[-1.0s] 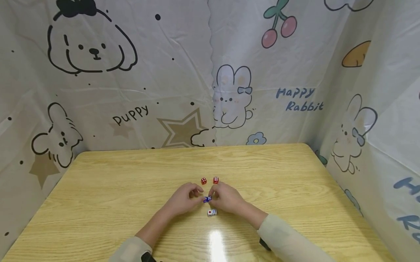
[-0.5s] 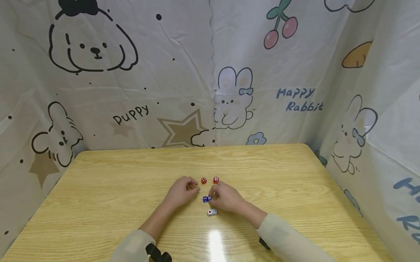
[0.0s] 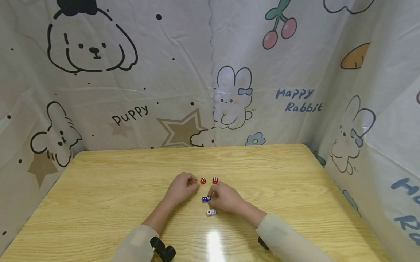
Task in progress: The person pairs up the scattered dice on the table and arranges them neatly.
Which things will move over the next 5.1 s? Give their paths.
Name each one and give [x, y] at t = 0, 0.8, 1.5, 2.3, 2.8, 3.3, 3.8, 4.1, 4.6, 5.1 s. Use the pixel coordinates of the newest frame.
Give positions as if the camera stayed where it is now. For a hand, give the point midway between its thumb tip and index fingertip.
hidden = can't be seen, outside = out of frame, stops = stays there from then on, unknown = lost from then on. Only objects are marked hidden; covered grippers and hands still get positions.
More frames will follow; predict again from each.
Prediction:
red die with four pips on top: [203, 180] [203, 180] [203, 181] [200, 182] [200, 185] [200, 187] stops

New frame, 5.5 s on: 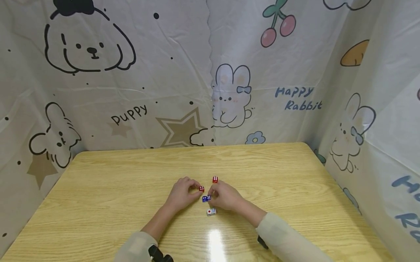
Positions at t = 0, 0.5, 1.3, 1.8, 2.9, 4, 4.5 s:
right hand: [209, 198] [209, 198] [210, 198] [216, 193] [218, 179] [217, 179] [215, 181]

